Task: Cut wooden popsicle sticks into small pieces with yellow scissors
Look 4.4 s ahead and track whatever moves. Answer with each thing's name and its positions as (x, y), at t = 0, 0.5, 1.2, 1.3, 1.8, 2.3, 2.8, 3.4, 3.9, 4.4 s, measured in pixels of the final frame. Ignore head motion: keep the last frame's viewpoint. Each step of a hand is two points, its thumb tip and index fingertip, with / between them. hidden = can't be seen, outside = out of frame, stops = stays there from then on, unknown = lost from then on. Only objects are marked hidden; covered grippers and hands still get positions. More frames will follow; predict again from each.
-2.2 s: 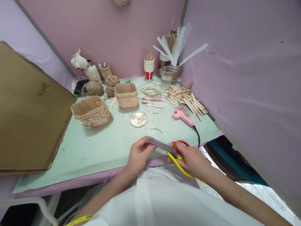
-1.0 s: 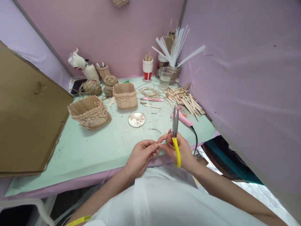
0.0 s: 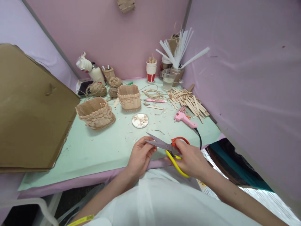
scissors with yellow and red handles: (169, 148) (170, 149) (172, 150) (172, 149) (170, 147) (170, 148) (176, 140) (179, 132) (173, 132) (164, 123)
small wooden stick piece: hidden hidden hidden hidden hidden hidden (158, 143) (162, 142) (150, 136) (133, 118)
left hand: (154, 143)/(153, 141) (155, 144)/(154, 142) (156, 144)/(156, 143) (157, 143)/(157, 143) (155, 142)/(154, 141) (156, 145)/(154, 143) (159, 143)/(160, 143) (159, 141)/(162, 144) (149, 134)/(150, 135) (132, 117)/(135, 119)
right hand: (170, 155)/(175, 150) (169, 155)/(175, 152) (172, 156)/(179, 154) (172, 156)/(179, 156) (170, 153)/(176, 150) (170, 155)/(176, 150) (172, 150)/(180, 151) (163, 140)/(169, 141) (161, 141)/(164, 138) (160, 130)/(166, 131)

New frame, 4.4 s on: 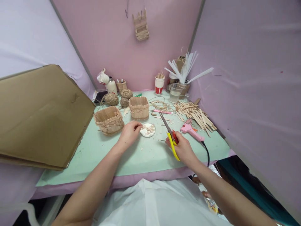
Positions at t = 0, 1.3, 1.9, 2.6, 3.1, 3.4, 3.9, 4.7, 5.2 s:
scissors with yellow and red handles: (171, 134) (165, 137) (165, 137) (165, 136) (166, 136) (165, 135) (163, 134) (163, 135) (155, 142)
wooden popsicle stick: hidden hidden hidden hidden (102, 107) (120, 124) (149, 163) (146, 145) (146, 145)
left hand: (141, 126)/(143, 127) (111, 126)/(94, 109) (105, 116)/(88, 101) (112, 113)/(115, 114) (102, 97)/(104, 100) (125, 109)/(125, 111) (157, 149)/(154, 153) (149, 134)/(147, 136) (147, 132)/(146, 135)
right hand: (167, 140)/(173, 141) (167, 144)/(169, 143) (166, 143)/(169, 143) (165, 142)/(168, 142) (165, 143)/(168, 142) (165, 142)/(168, 142) (155, 144)/(162, 145) (158, 143)/(165, 147) (155, 151)/(161, 154)

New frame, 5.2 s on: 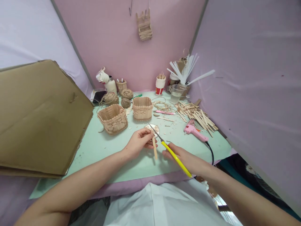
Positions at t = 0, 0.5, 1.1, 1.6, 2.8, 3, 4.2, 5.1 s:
scissors with yellow and red handles: (164, 143) (160, 141) (158, 140) (157, 141) (161, 139) (159, 141) (169, 142) (141, 147)
wooden popsicle stick: (155, 146) (153, 146) (152, 146) (151, 146) (149, 141) (150, 142) (111, 107) hidden
left hand: (155, 133)/(154, 136) (154, 133)/(153, 136) (153, 132)/(152, 136) (153, 133)/(152, 136) (151, 132)/(151, 132) (153, 134)/(152, 133) (107, 101)/(109, 95) (151, 90)/(153, 89)
right hand: (164, 153)/(170, 156) (161, 152)/(167, 156) (160, 151)/(167, 155) (159, 146)/(166, 156) (162, 147)/(167, 155) (160, 150)/(167, 155) (174, 151)/(177, 149) (156, 145)/(156, 138)

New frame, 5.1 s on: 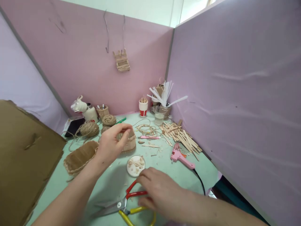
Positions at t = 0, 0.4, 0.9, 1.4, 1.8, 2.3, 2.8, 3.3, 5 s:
scissors with yellow and red handles: (122, 205) (137, 180) stops
left hand: (130, 130)/(133, 128) (121, 118)/(124, 115) (119, 117)/(122, 115) (120, 119)/(125, 118) (113, 119)/(118, 117) (112, 119)/(118, 117) (114, 119)/(119, 118) (142, 102)/(138, 96) unknown
right hand: (141, 198)/(140, 185) (168, 106)/(165, 105) (176, 126)/(176, 124) (140, 106)/(139, 103) (140, 101)/(140, 100) (141, 101)/(140, 100) (142, 100)/(142, 98) (141, 98)/(140, 96) (144, 83)/(141, 79)

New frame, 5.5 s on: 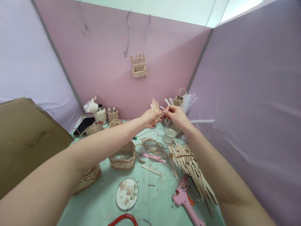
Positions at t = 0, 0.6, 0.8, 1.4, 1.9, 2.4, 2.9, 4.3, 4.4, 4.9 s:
bunch of wooden sticks: (156, 109) (176, 118) (177, 118) (175, 125) (175, 127) (171, 132) stops
left hand: (164, 112)/(164, 111) (183, 121)/(183, 116) (182, 122)/(182, 118) (178, 124)/(178, 122) (176, 121)/(177, 119) (137, 162)/(145, 160) (98, 193)/(102, 190) (98, 189)/(102, 187) stops
right hand: (163, 111)/(163, 112) (179, 118)/(179, 119) (178, 120)/(178, 119) (179, 121)/(179, 123) (181, 123)/(179, 122) (175, 126)/(176, 122) (169, 126)/(169, 123) (172, 128)/(172, 125) (172, 128)/(172, 125) (174, 126)/(174, 123)

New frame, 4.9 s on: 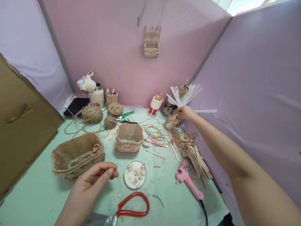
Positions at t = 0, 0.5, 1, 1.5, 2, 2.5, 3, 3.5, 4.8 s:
right hand: (176, 114)/(176, 112) (174, 116)/(174, 114) (177, 122)/(170, 116) (175, 127)/(171, 122) unknown

